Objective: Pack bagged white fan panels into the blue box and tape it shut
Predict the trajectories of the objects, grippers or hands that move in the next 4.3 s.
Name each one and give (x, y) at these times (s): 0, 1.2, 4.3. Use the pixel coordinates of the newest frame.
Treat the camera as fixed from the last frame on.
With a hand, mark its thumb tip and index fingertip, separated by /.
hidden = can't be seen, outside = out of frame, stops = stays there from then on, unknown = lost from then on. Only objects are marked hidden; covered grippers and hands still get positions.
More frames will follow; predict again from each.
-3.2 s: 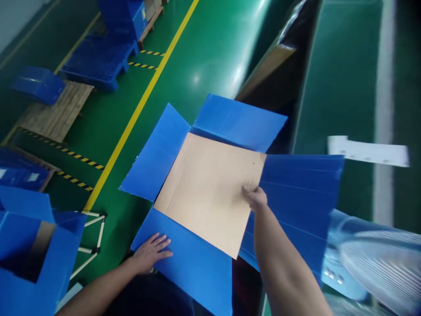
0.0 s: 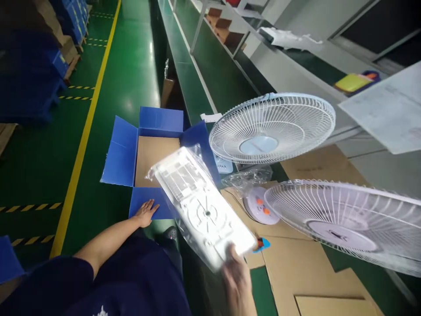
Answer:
bagged white fan panel: (203, 207) (174, 160) (174, 160)
left hand: (149, 220)/(157, 205) (144, 220)/(156, 205) (150, 229)/(158, 213)
right hand: (228, 244)/(229, 236) (189, 177)/(188, 176) (141, 172)/(139, 176)

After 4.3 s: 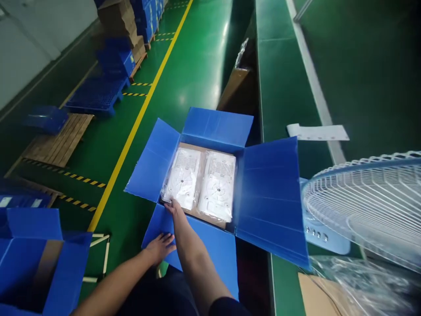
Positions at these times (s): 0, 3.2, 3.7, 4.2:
brown cardboard sheet: hidden hidden (238, 192) (199, 185)

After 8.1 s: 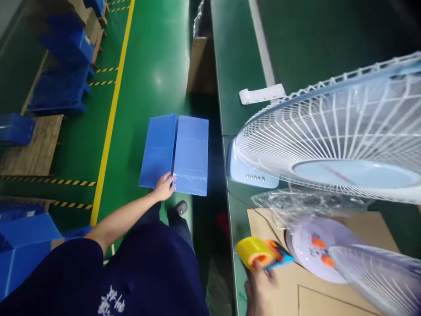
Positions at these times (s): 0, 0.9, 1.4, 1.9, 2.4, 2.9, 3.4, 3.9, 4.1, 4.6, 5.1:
orange and blue tape dispenser: (263, 254) (143, 153) (159, 156) (155, 150) (173, 140) (180, 143) (182, 139) (181, 136) (181, 132) stops
left hand: (175, 188)/(176, 179) (145, 151)/(145, 152) (157, 155)/(155, 152) (156, 149)/(151, 148) (175, 144)/(166, 141) (183, 148)/(173, 144) (186, 146)/(179, 137) (185, 142)/(181, 134) (186, 137)/(181, 129) stops
right hand: (251, 251)/(257, 249) (200, 145)/(210, 144) (182, 149)/(199, 143) (179, 149)/(191, 144) (180, 152)/(188, 144) (189, 137)/(189, 139) (177, 129)/(182, 131) (183, 110)/(184, 111) (184, 109)/(185, 109) (183, 126)/(185, 125) unknown

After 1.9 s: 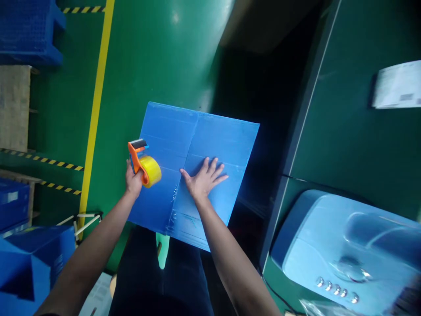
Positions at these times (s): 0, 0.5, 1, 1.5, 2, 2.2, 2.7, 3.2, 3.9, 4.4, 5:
orange and blue tape dispenser: (144, 164) (178, 153) (188, 160) (195, 157) (192, 151) (195, 142) (194, 142) (197, 142) (175, 216) (175, 236) (174, 232)
left hand: (146, 165)/(139, 158) (180, 163)/(165, 153) (194, 172)/(176, 160) (199, 171)/(189, 153) (200, 164)/(194, 147) (202, 154)/(196, 136) (201, 155)/(195, 138) (203, 154)/(198, 135) (179, 229)/(176, 210) (177, 250)/(174, 230) (176, 247)/(173, 227)
right hand: (186, 167)/(209, 159) (187, 170)/(203, 157) (209, 157)/(207, 153) (188, 135)/(198, 140) (208, 88)/(208, 90) (210, 86)/(211, 85) (199, 116)/(204, 113) unknown

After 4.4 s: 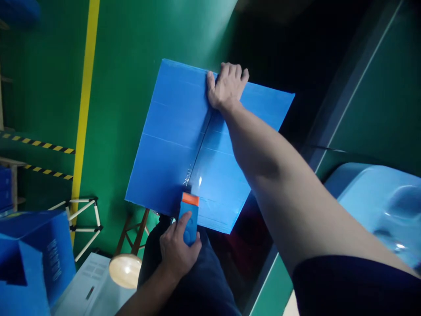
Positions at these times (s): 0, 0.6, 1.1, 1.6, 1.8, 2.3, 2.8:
orange and blue tape dispenser: (188, 217) (185, 213) (167, 252) (166, 244) (165, 245) (167, 255) (168, 219)
left hand: (190, 231)/(188, 211) (188, 228)/(184, 208) (169, 265)/(167, 247) (169, 259)/(166, 240) (169, 259)/(165, 240) (169, 271)/(167, 252) (176, 233)/(173, 220)
right hand: (209, 70)/(222, 67) (188, 139)/(201, 124) (188, 138)/(201, 123) (174, 181)/(185, 167) (169, 201)/(180, 186) (170, 205)/(181, 190) (176, 210)/(181, 192)

